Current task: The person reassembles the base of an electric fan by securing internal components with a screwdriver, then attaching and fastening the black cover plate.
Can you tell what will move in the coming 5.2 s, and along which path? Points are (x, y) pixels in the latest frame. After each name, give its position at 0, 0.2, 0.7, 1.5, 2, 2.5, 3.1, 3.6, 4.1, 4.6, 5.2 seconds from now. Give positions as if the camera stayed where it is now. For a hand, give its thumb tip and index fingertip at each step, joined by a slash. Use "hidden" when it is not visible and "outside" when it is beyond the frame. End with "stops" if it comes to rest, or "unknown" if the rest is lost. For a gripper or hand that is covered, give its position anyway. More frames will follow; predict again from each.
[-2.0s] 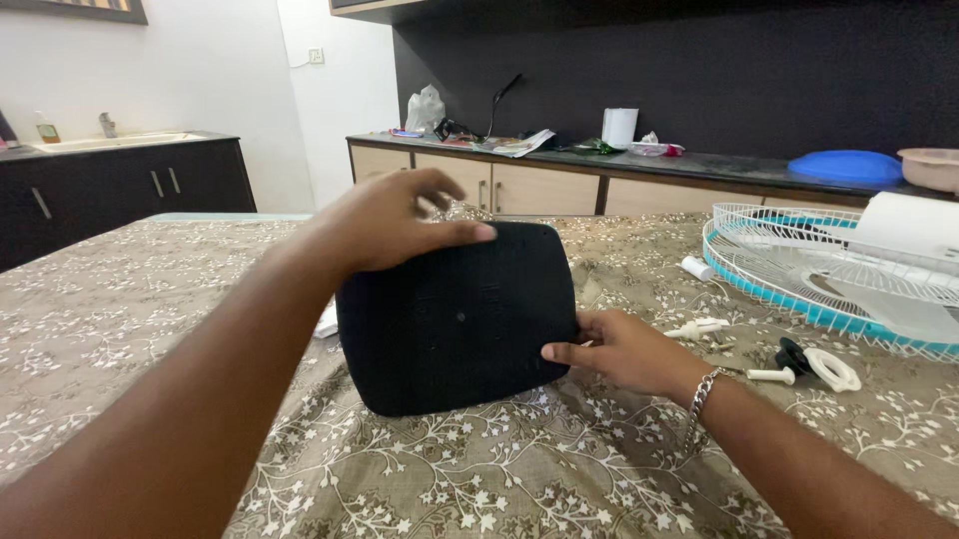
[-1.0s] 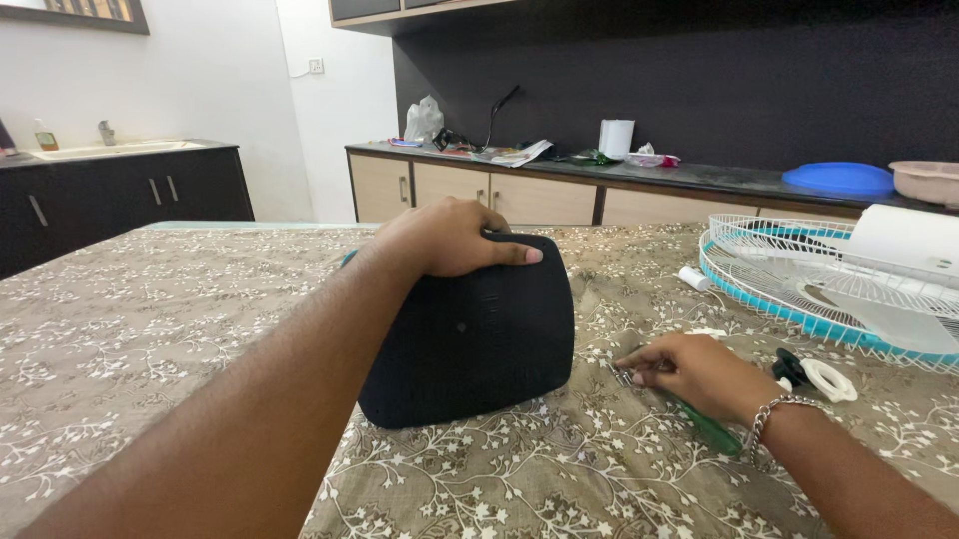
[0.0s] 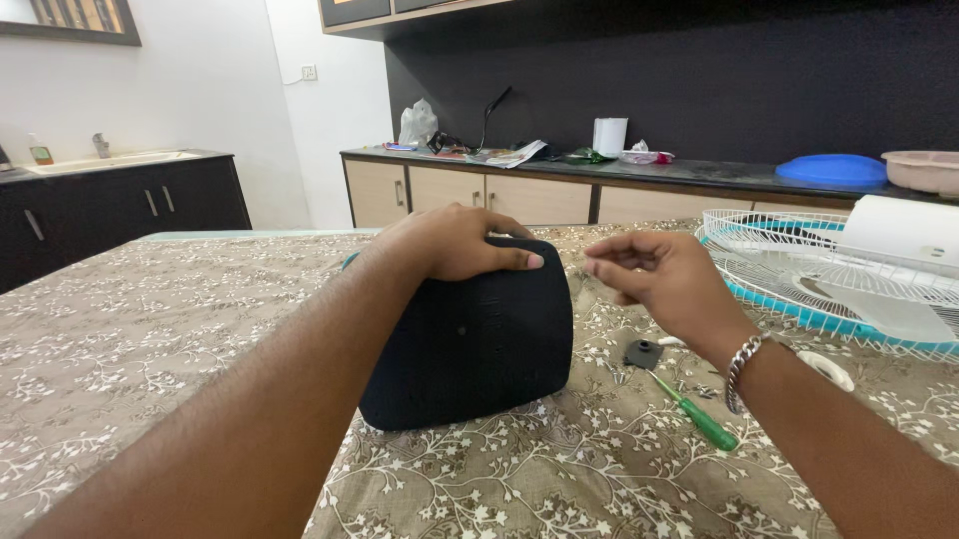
green-handled screwdriver: (695, 413) (695, 413) (695, 413) (695, 413) (697, 412) (632, 186) (564, 267) (562, 289) (571, 282) (558, 270) (556, 263)
small silver screw: (583, 268) (554, 246) (553, 249) (551, 254) (544, 248) (538, 249) (540, 246) hidden hidden hidden (544, 247)
left hand: (540, 269)/(524, 239) (540, 271)/(527, 241) (540, 271)/(526, 238) (550, 283)/(548, 242) (543, 268)/(558, 239) (537, 265)/(551, 241) stops
right hand: (593, 271)/(586, 264) (564, 253)/(559, 251) (557, 258)/(550, 258) (618, 282)/(637, 315) (678, 405)/(692, 405) (628, 186)/(627, 188) (551, 271)/(568, 244) (549, 287)/(562, 263) (555, 282)/(578, 260) (572, 271)/(557, 239) (565, 269)/(560, 237)

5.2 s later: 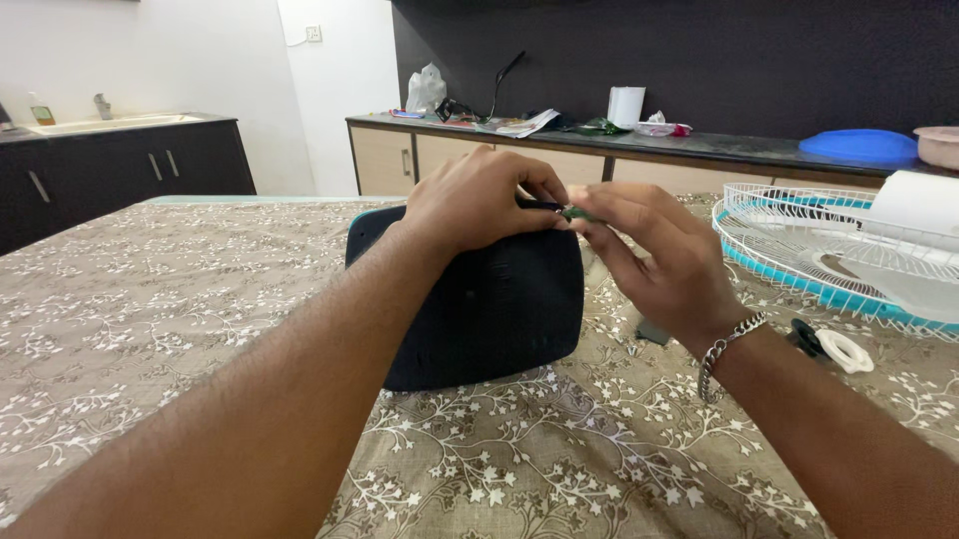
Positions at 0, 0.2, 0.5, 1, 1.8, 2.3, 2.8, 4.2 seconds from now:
green-handled screwdriver: (578, 214) (576, 215) (574, 217) (580, 221) (591, 227) (584, 230) (606, 237) hidden
right hand: (579, 234)/(576, 199) (573, 240)/(570, 211) (579, 240)/(581, 222) (591, 236)/(588, 213) (593, 253)/(587, 218) (592, 263)/(576, 216) (569, 251)/(587, 233) (609, 238)/(623, 269)

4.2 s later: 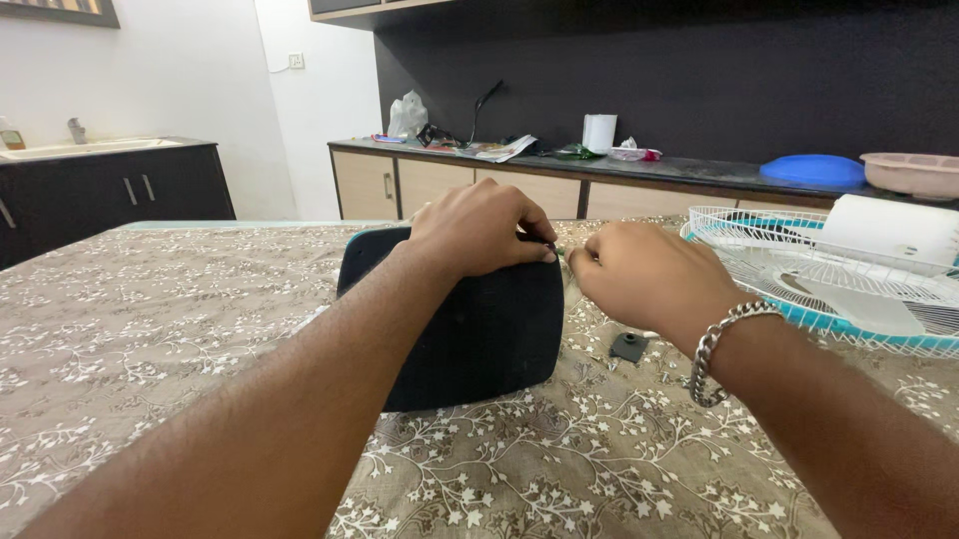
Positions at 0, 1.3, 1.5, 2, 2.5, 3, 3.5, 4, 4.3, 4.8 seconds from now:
black fan base with cover plate: (454, 316) (451, 319) (452, 319) (454, 318) (452, 320) (454, 320) (456, 315) (453, 313) (458, 315) (487, 271)
green-handled screwdriver: hidden (568, 242) (575, 244) (577, 239) (592, 249) (628, 221) (644, 328) (646, 354) (653, 347) (571, 299)
small silver screw: hidden hidden hidden hidden hidden hidden (544, 240) (541, 238) (544, 240) (538, 184)
left hand: (550, 262)/(545, 241) (538, 250)/(540, 239) (540, 252)/(540, 240) (543, 254)/(541, 240) (541, 252)/(542, 241) (546, 258)/(549, 245) (452, 220)/(412, 182) (386, 311)/(373, 304) (391, 312)/(377, 302) (414, 279)/(409, 279)
right hand: (588, 262)/(603, 292) (584, 260)/(564, 227) (594, 264)/(572, 231) (573, 262)/(572, 210) (579, 259)/(588, 241) (637, 211)/(639, 211) (618, 336)/(623, 341) (622, 373)/(628, 369) (628, 358)/(642, 364) (548, 309)/(541, 311)

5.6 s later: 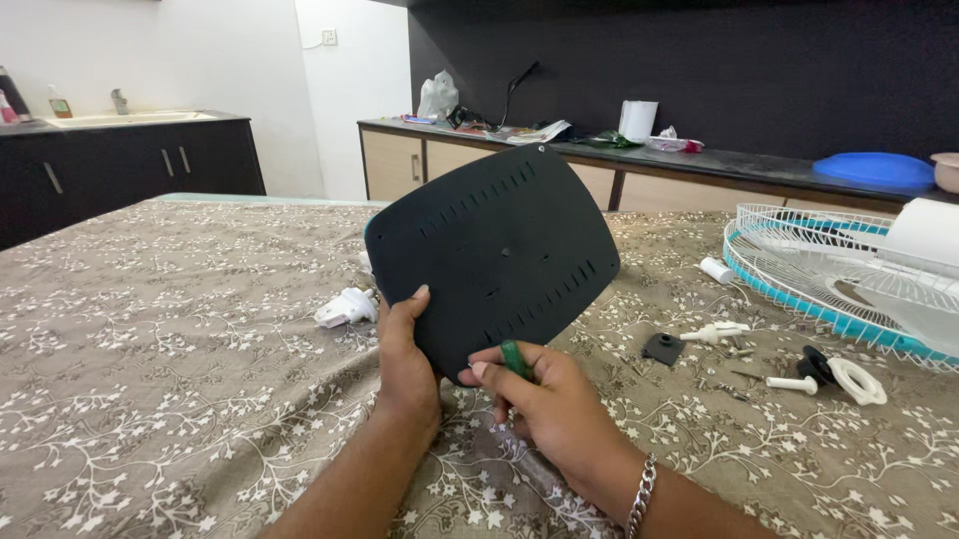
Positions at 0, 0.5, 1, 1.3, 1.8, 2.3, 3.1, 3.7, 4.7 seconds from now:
black fan base with cover plate: (501, 256) (516, 263) (503, 255) (490, 244) (490, 244) (488, 243) (487, 242) (491, 246) (503, 237)
green-handled screwdriver: (512, 358) (504, 359) (504, 368) (495, 377) (499, 380) (497, 371) (497, 379) (500, 394) (515, 364)
small silver screw: (541, 148) (564, 164) (547, 152) (519, 138) (520, 141) (518, 139) (514, 138) (521, 143) (532, 138)
left hand: (417, 292)/(422, 270) (431, 291)/(434, 263) (421, 291)/(426, 263) (409, 286)/(424, 278) (408, 287)/(418, 272) (409, 287)/(417, 273) (408, 286)/(418, 273) (411, 289)/(419, 271) (429, 282)/(441, 258)
right hand: (486, 367)/(475, 366) (480, 368)/(468, 369) (470, 376)/(469, 369) (468, 381)/(465, 356) (463, 381)/(466, 356) (457, 375)/(473, 355) (457, 376)/(473, 359) (463, 385)/(467, 353) (479, 364)/(489, 344)

